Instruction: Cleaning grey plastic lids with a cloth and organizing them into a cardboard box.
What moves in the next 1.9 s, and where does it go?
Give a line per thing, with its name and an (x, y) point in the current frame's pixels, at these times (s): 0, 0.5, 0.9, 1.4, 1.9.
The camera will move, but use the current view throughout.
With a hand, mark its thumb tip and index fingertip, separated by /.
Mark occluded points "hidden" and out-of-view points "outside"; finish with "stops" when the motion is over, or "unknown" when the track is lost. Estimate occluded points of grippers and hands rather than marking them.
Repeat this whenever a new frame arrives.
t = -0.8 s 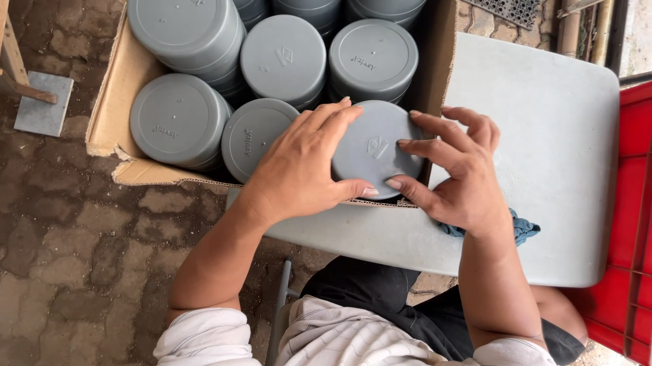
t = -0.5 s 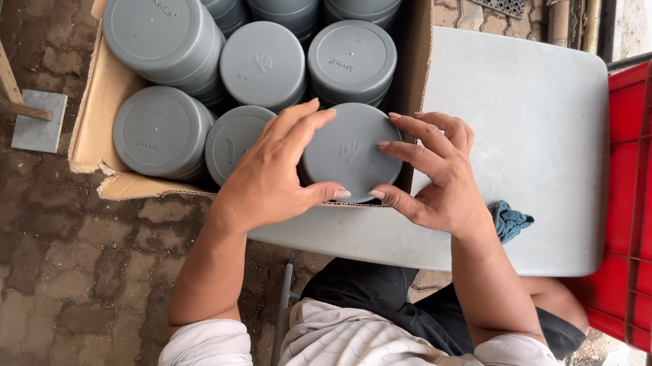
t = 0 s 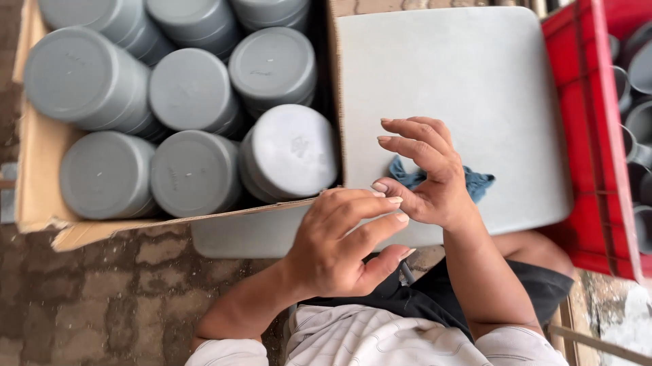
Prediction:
blue cloth: (444, 180) (444, 180) (454, 182) (445, 153) (447, 156)
left hand: (405, 245)/(401, 221) (464, 165)/(462, 154) (444, 201)/(460, 167) (440, 157)/(440, 127) (434, 167)/(440, 134)
right hand: (377, 183)/(381, 145) (471, 159)/(470, 155) (479, 147)/(475, 152) (445, 160)/(457, 144) (443, 164)/(461, 144)

